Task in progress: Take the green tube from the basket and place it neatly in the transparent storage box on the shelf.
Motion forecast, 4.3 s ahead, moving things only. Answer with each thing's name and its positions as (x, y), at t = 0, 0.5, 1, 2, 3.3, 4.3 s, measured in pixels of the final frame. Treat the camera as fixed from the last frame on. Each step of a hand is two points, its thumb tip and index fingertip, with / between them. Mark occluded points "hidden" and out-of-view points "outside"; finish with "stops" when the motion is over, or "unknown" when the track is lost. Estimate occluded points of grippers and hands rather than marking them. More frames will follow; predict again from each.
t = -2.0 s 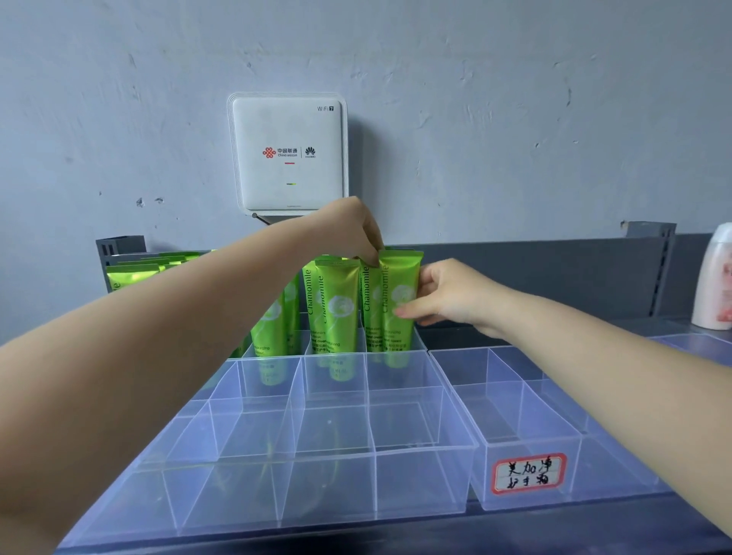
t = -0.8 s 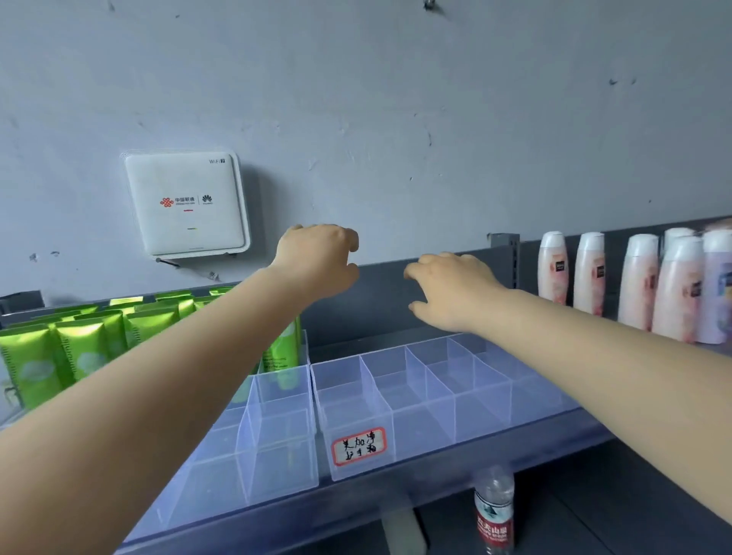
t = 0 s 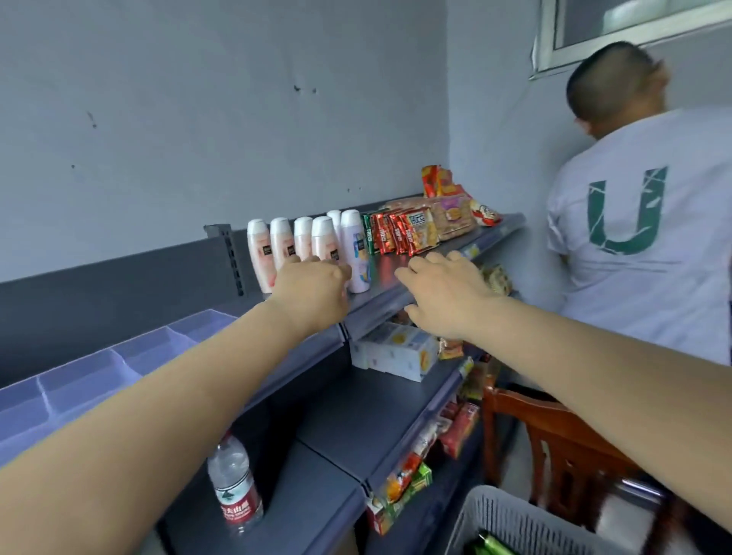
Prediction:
green tube with black cap: hidden hidden hidden (539, 551) outside outside
left hand: (341, 287)/(344, 271) (524, 323)/(514, 303) (562, 393)/(562, 368) outside/(540, 540) outside outside
right hand: (399, 299)/(394, 267) (589, 337)/(574, 301) (617, 408)/(607, 371) outside outside outside

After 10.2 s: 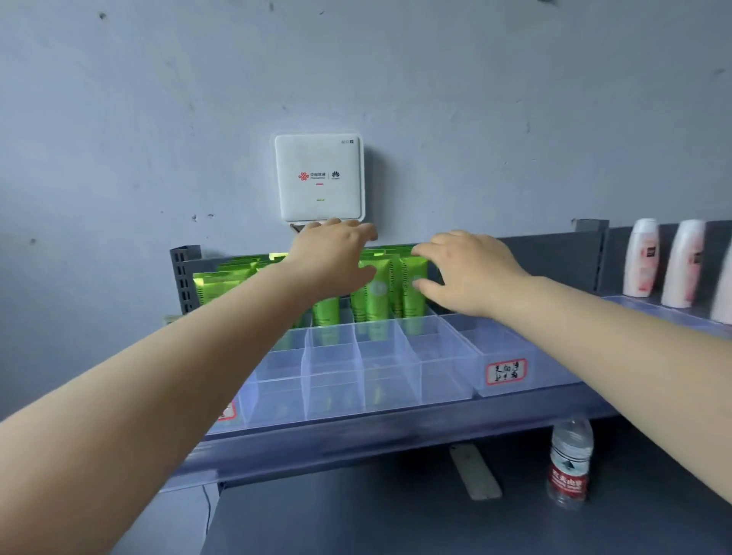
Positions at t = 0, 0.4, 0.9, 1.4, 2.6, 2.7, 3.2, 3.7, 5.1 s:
left hand: (377, 260)/(375, 227) (573, 282)/(562, 248) outside outside outside outside outside outside outside
right hand: (408, 273)/(411, 247) (622, 290)/(616, 256) outside outside outside outside outside outside outside

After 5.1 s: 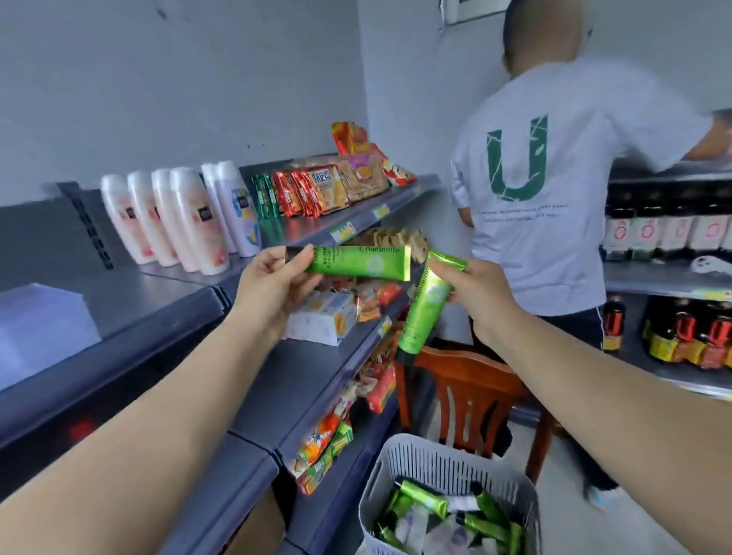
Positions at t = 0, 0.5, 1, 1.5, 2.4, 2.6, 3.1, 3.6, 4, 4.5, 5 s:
green tube with black cap: (352, 262) (81, 148) outside hidden hidden hidden hidden hidden hidden hidden hidden
green tube with black cap: (427, 307) (259, 232) outside hidden hidden hidden hidden hidden hidden hidden hidden
left hand: (310, 252)/(297, 257) (15, 141)/outside outside unknown
right hand: (423, 262)/(425, 270) (239, 153)/(239, 161) outside unknown

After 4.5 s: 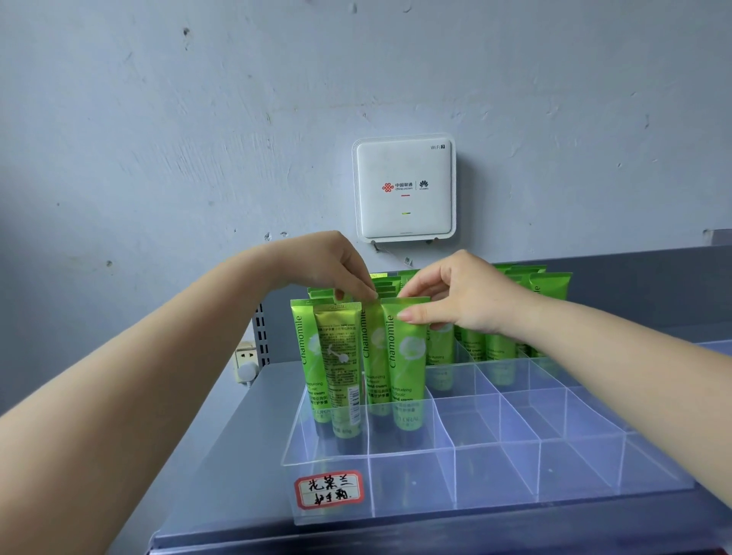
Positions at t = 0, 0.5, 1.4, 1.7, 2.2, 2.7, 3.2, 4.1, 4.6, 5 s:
left hand: (379, 298)/(376, 298) (452, 247)/(450, 235) outside outside unknown
right hand: (392, 320)/(393, 306) (488, 272)/(484, 272) outside unknown

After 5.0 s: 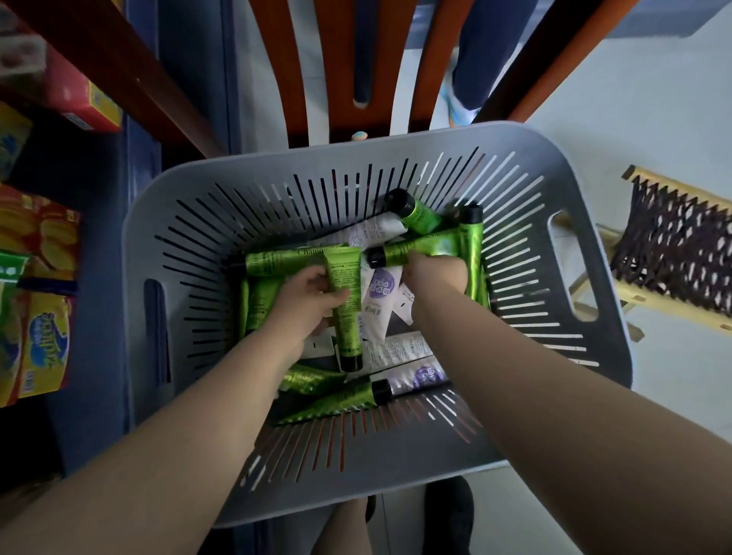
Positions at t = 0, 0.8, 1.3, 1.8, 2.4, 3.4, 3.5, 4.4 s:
green tube with black cap: (347, 307) (338, 293) (322, 334) hidden hidden hidden hidden hidden
green tube with black cap: (419, 248) (413, 240) (452, 259) hidden hidden hidden hidden hidden
left hand: (351, 291)/(345, 275) (339, 281)/(330, 257) (322, 316)/(297, 273) unknown
right hand: (409, 253)/(414, 264) (396, 227)/(410, 254) (418, 264)/(430, 261) unknown

